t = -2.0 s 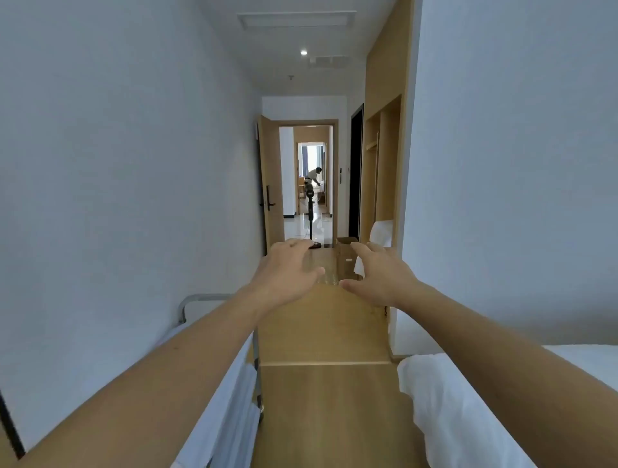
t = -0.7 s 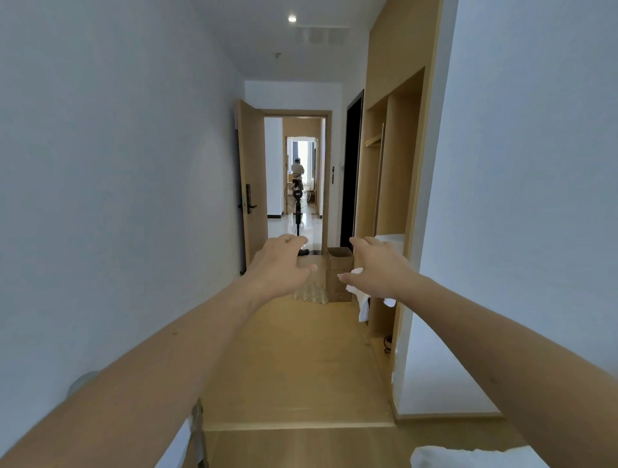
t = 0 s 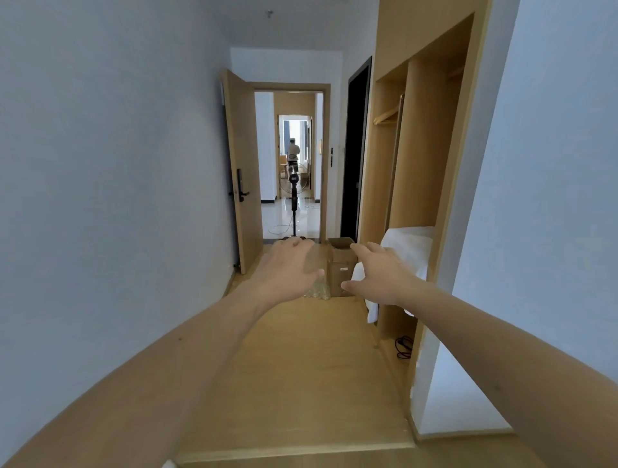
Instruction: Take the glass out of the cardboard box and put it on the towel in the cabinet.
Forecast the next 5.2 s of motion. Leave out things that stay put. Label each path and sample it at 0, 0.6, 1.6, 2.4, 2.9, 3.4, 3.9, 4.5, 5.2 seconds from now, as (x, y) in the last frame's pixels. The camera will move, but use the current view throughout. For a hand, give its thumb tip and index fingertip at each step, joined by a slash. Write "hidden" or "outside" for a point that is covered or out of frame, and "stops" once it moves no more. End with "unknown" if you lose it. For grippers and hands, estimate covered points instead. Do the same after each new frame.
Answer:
left hand: (322, 267)/(312, 240) (341, 218)/(332, 200) (307, 195)/(303, 186) (317, 190)/(315, 184) (324, 194)/(322, 188) (332, 195)/(332, 190) (346, 208)/(348, 206) (367, 222)/(369, 222) (371, 239)/(375, 238)
right hand: (341, 283)/(352, 243) (358, 226)/(361, 203) (313, 202)/(318, 189) (323, 193)/(328, 186) (330, 197)/(336, 190) (335, 199)/(342, 195) (349, 213)/(359, 211) (370, 229)/(380, 232) (373, 244)/(380, 248)

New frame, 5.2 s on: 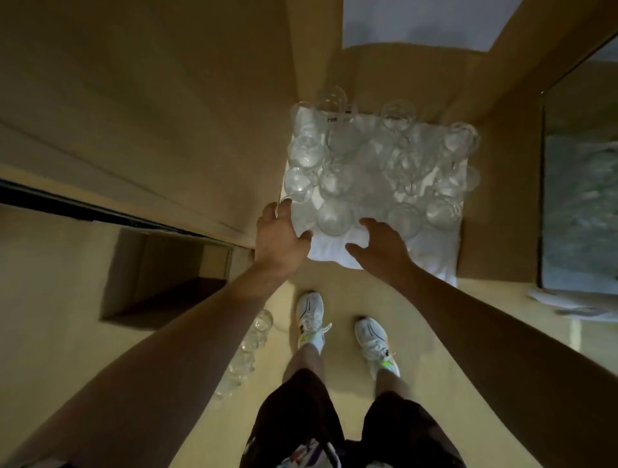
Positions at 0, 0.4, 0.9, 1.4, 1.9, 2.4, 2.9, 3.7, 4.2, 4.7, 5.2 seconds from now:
tall clear glass: (301, 214) (301, 214) (301, 214) (292, 212) (292, 213) (299, 173) outside hidden hidden hidden hidden
clear glass mug with handle: (334, 217) (334, 217) (334, 217) (334, 220) (332, 223) (349, 189) (452, 30) hidden hidden hidden hidden
left hand: (309, 233)/(286, 202) (305, 228)/(282, 194) (308, 225)/(280, 195) (308, 224)/(281, 203) (307, 227)/(285, 208) (321, 185)/(288, 157) outside unknown
right hand: (347, 244)/(362, 218) (327, 239)/(342, 216) (329, 236)/(358, 221) (316, 232)/(354, 218) (320, 238)/(350, 213) (330, 212)/(376, 172) (407, 82)/outside unknown

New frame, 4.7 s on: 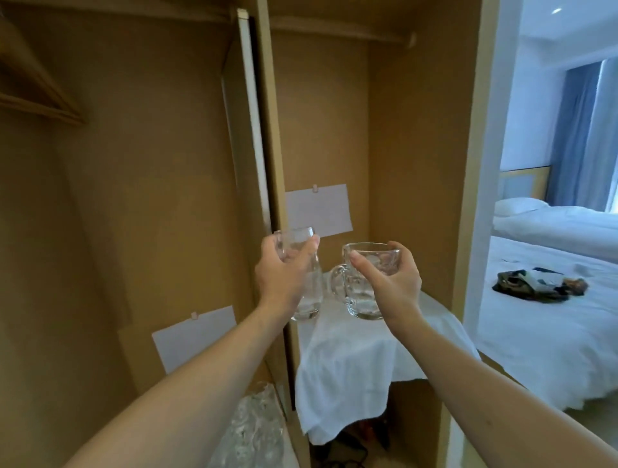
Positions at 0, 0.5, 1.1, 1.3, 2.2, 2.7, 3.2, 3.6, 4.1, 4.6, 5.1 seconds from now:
tall clear glass: (301, 273) (381, 276) (362, 268) (353, 263) (318, 280) (314, 290) (304, 287) (289, 274) (284, 270) stops
clear glass mug with handle: (370, 280) (441, 280) (410, 277) (396, 272) (349, 279) (337, 289) (332, 287) (328, 285) (321, 278) (309, 281) (303, 281)
left hand: (314, 236)/(292, 236) (395, 243)/(365, 246) (372, 245)/(351, 249) (364, 242)/(344, 246) (328, 271)/(304, 273) (325, 285)/(299, 284) (321, 295)/(295, 294) (301, 279)/(281, 273) (286, 278)/(280, 268) (287, 276)/(277, 260) (287, 277)/(277, 260)
right hand: (352, 255)/(384, 238) (435, 254)/(447, 246) (400, 256)/(414, 249) (386, 253)/(401, 248) (343, 273)/(350, 265) (337, 290)/(338, 275) (334, 294)/(332, 281) (328, 287)/(330, 277) (321, 276)/(323, 267) (312, 280)/(303, 260) (305, 283)/(295, 264)

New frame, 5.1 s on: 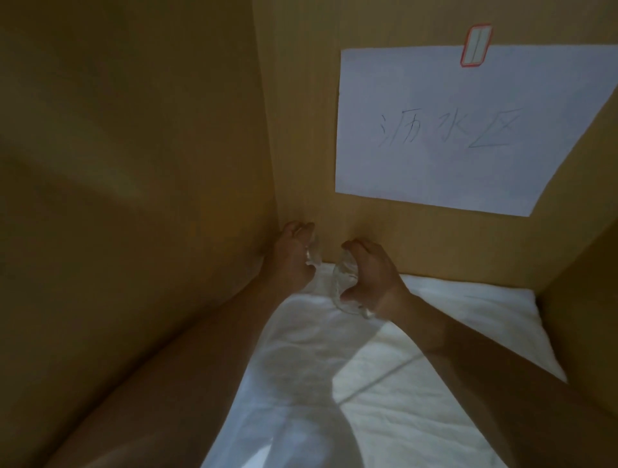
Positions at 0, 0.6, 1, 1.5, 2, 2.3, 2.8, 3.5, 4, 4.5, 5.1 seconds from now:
clear glass mug with handle: (351, 280) (333, 274) (333, 274) (344, 271) (344, 271) (344, 271) (344, 271) (344, 271) hidden hidden hidden
left hand: (313, 268)/(309, 223) (307, 264)/(305, 232) (314, 265)/(309, 217) (324, 263)/(306, 214) (324, 367)/(295, 315) (313, 452)/(284, 365) outside outside outside outside outside/(54, 422)
right hand: (338, 301)/(344, 246) (322, 294)/(328, 251) (325, 297)/(329, 249) (335, 292)/(349, 238) (329, 378)/(345, 311) (322, 445)/(346, 357) outside outside outside outside/(51, 434) outside

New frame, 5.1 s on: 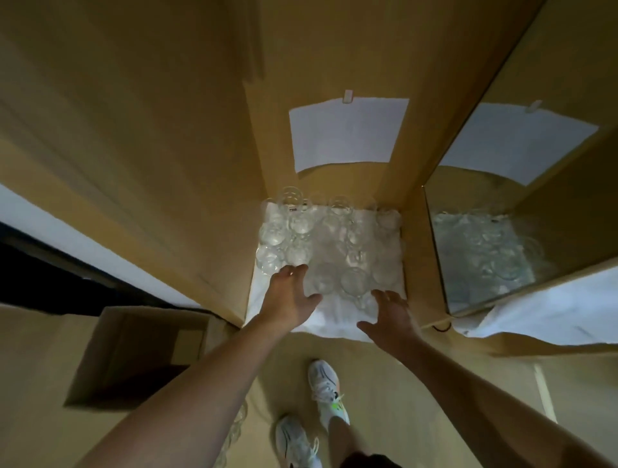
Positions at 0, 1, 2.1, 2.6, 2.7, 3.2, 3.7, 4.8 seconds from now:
tall clear glass: (324, 279) (324, 279) (321, 279) (303, 228) (299, 227) (469, 359) outside outside
tall clear glass: (382, 294) (382, 294) (383, 295) (395, 256) (404, 260) outside hidden outside
left hand: (322, 293)/(303, 264) (334, 288)/(313, 263) (330, 289)/(318, 261) (324, 247)/(300, 207) (317, 234)/(295, 192) unknown
right hand: (356, 323)/(374, 291) (363, 305)/(370, 303) (374, 305)/(394, 285) (375, 264)/(409, 238) (383, 265)/(417, 241) unknown

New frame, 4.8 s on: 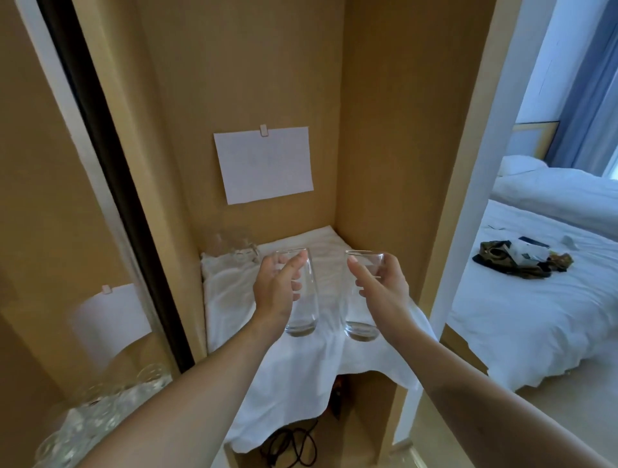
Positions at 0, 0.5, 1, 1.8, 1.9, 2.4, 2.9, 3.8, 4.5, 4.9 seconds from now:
tall clear glass: (296, 291) (283, 271) (271, 264) (266, 264) (267, 259) (266, 232) (275, 229) (266, 232) stops
tall clear glass: (362, 295) (334, 269) (307, 257) (302, 260) (304, 255) (316, 227) (321, 223) (284, 228) (292, 225) (292, 225)
left hand: (303, 251)/(294, 260) (289, 237)/(279, 248) (280, 245)/(262, 247) (281, 281)/(260, 265) (284, 272)/(259, 261) (278, 240)/(260, 214) (273, 238)/(274, 212) (271, 238)/(267, 211) (277, 227)/(267, 206) (278, 234)/(265, 214)
right hand: (351, 255)/(369, 252) (321, 240)/(337, 239) (290, 249)/(304, 238) (301, 282)/(304, 256) (301, 277)/(305, 255) (307, 237)/(326, 224) (308, 237)/(313, 213) (295, 237)/(279, 219) (295, 235)/(290, 207) (291, 243)/(291, 214)

